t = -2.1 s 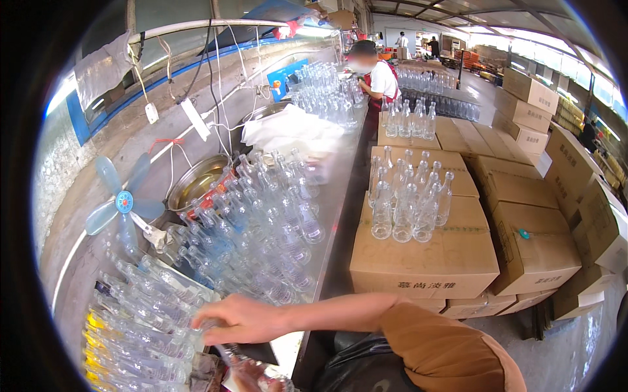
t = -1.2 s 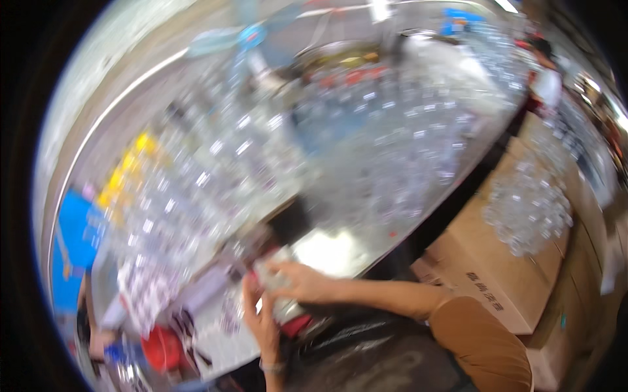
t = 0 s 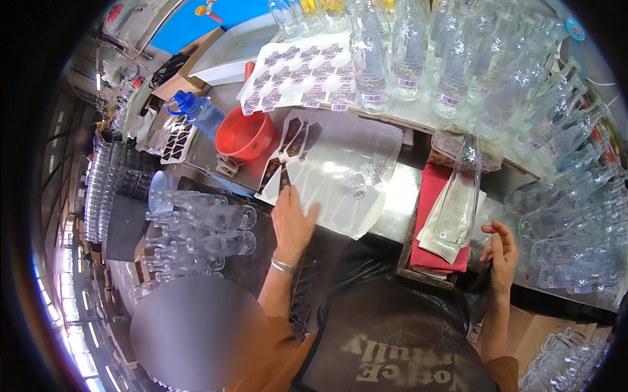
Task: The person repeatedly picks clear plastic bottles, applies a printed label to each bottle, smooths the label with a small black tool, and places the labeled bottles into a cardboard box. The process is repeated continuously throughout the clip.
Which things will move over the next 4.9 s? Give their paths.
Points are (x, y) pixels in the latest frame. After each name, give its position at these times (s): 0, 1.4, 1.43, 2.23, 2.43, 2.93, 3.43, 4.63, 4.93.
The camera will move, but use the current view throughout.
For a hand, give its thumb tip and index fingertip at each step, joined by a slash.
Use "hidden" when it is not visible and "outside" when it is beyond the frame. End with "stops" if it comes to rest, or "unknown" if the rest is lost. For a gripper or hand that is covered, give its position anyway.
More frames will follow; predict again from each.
clear bottle: (459, 201) (450, 203) (449, 202) (445, 211) (446, 205) (444, 199) (444, 200) (448, 203) (449, 207)
small black scraper: (482, 277) hidden hidden hidden hidden hidden hidden (485, 235) (491, 174)
dark tie-shaped label: (285, 178) (458, 209) (457, 207) (455, 214) (455, 211) (454, 209) (454, 210) (460, 211) (460, 213)
left hand: (318, 206)/(294, 185) (455, 208)/(470, 189) (455, 201)/(472, 179) (453, 207)/(467, 176) (446, 203)/(446, 165) (450, 214)/(446, 173) (447, 213)/(443, 173) (460, 198)/(468, 160) (459, 200)/(456, 142)
right hand: (494, 234)/(492, 220) (470, 207)/(474, 186) (466, 205)/(472, 182) (459, 216)/(471, 186) (471, 219)/(471, 197) (462, 220)/(463, 204) (462, 217)/(463, 204) (509, 205)/(492, 207) (492, 169)/(493, 152)

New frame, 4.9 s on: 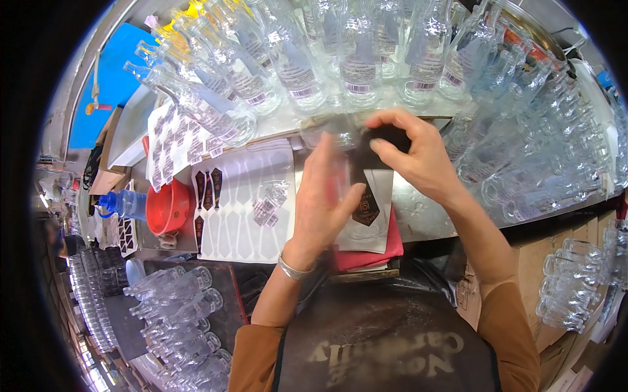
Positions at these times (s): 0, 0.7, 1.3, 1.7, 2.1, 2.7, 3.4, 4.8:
small black scraper: (381, 145) (361, 130) (398, 193) (396, 191) (396, 190) (372, 115) hidden (391, 220)
dark tie-shaped label: (364, 203) (365, 203) (362, 201) (362, 202) (361, 202) (364, 198) (365, 189) (357, 200)
left hand: (359, 188)/(326, 132) (360, 187)/(317, 132) (340, 141)/(344, 161) (340, 139)/(348, 158) (344, 135)/(343, 155) (352, 213)/(321, 161) (365, 236)/(319, 187) (358, 241)/(319, 186)
right hand: (379, 140)/(374, 120) (358, 127)/(350, 106) (361, 136)/(364, 160) (351, 139)/(367, 164) (357, 143)/(360, 163) (375, 110)/(370, 90) (361, 252)/(357, 244) (398, 229)/(388, 210)

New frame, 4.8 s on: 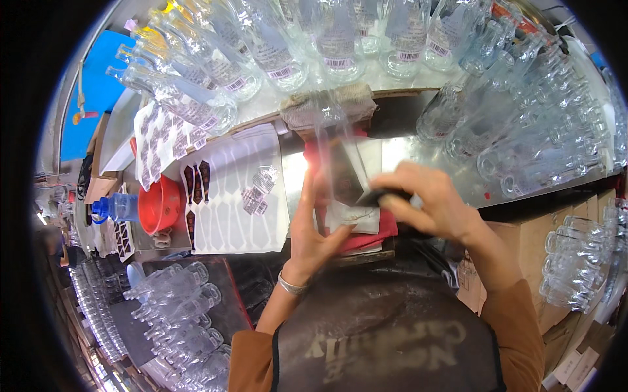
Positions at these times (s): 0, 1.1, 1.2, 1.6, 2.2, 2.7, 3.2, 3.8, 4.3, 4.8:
clear bottle: (343, 169) (344, 167) (348, 170) (346, 151) (361, 148) (352, 159) (347, 161) stops
small black scraper: (383, 197) (357, 185) (382, 237) (400, 218) hidden hidden hidden (386, 207) (385, 207) (390, 218)
dark tie-shaped label: (346, 179) (348, 177) (351, 178) (355, 170) (360, 159) (350, 165) hidden hidden hidden hidden
left hand: (350, 222)/(306, 167) (359, 218)/(307, 168) (361, 216)/(313, 167) (359, 207)/(317, 159) (201, 154)/(174, 140) (251, 177)/(253, 163) (369, 213)/(363, 170) (345, 176)/(311, 141) (351, 186)/(316, 143) (346, 180)/(315, 144)
right hand: (391, 206)/(378, 186) (373, 191)/(362, 183) (389, 240)/(372, 230) (383, 179)/(370, 173) (402, 187)/(400, 168) (379, 220)/(380, 168) (370, 214)/(374, 169) (354, 157)/(356, 137) (350, 156)/(354, 139) (360, 179)/(359, 147)

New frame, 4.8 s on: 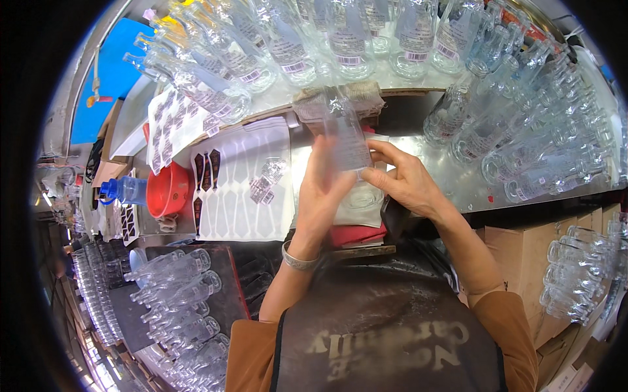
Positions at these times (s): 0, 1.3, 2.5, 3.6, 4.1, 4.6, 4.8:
small black scraper: (392, 214) (402, 162) (332, 90) (367, 209) hidden hidden hidden
clear barcode label: (352, 157) (356, 164) (361, 162) (341, 172) (348, 167) stops
left hand: (351, 174)/(322, 138) (353, 171)/(342, 131) (363, 206)/(308, 154) (345, 216)/(324, 155) (347, 213)/(326, 153) (363, 210)/(315, 154) (361, 211)/(313, 153)
right hand: (365, 173)/(366, 144) (414, 140)/(399, 136) (340, 106)/(334, 92) (382, 218)/(374, 206) (361, 134)/(360, 122) (342, 167)/(342, 159) (348, 177)/(347, 166)

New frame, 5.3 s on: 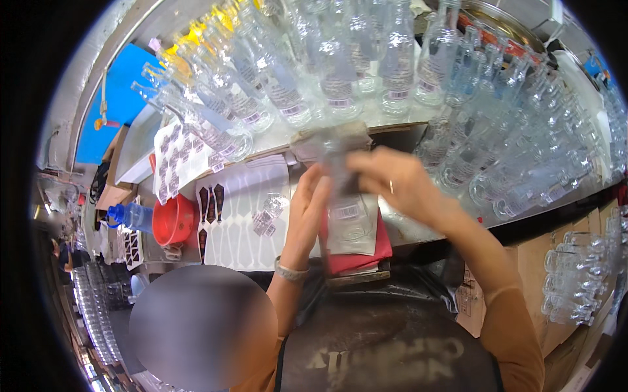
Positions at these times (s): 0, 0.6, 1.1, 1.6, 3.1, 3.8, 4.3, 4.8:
clear bottle: (344, 199) (433, 245) (556, 330) (561, 338) stops
clear bottle: hidden hidden hidden hidden (423, 215) (342, 193) (347, 191) (348, 191)
small black scraper: (348, 179) (506, 306) (553, 352) (564, 347) (472, 228) (389, 251) (391, 257) (420, 252)
clear barcode label: (346, 203) (490, 294) (548, 332) (557, 335) hidden hidden hidden hidden
left hand: (326, 179)/(320, 163) (404, 261)/(380, 189) (439, 249)/(440, 207) (459, 249)/(465, 215) (406, 229)/(404, 187) (325, 210)/(316, 183) (346, 219)/(329, 188) (251, 214)/(227, 203)
right hand: (364, 184)/(353, 163) (450, 257)/(457, 226) (579, 326)/(580, 329) (582, 337)/(578, 345) (463, 169)/(453, 134) (370, 215)/(370, 193) (369, 222)/(370, 201) (408, 217)/(403, 201)

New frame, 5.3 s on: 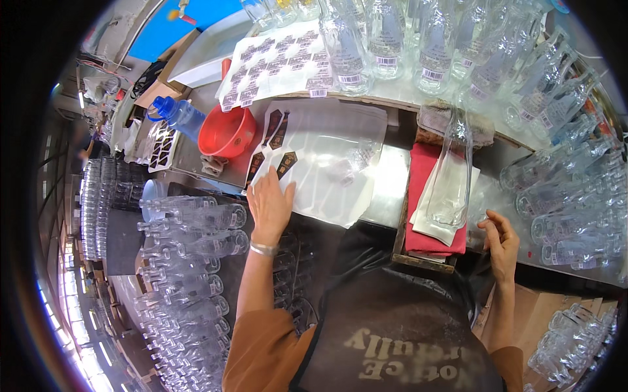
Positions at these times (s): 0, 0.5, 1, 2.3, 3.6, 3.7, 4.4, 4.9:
dark tie-shaped label: (286, 165) (295, 182) (288, 200) (456, 187) (449, 191) (449, 192) (445, 189) (444, 185)
left hand: (292, 184)/(273, 164) (307, 214)/(299, 183) (286, 214)/(284, 208) (441, 202)/(456, 194) (448, 182)/(458, 143) (448, 181)/(458, 143) (434, 195)/(426, 156) (437, 194)/(427, 154)
right hand: (488, 224)/(486, 212) (487, 223)/(486, 212) (490, 229)/(489, 219) (450, 233)/(464, 198) (450, 198)/(461, 171) (450, 198)/(461, 170) (461, 200)/(454, 185) (454, 200)/(454, 183)

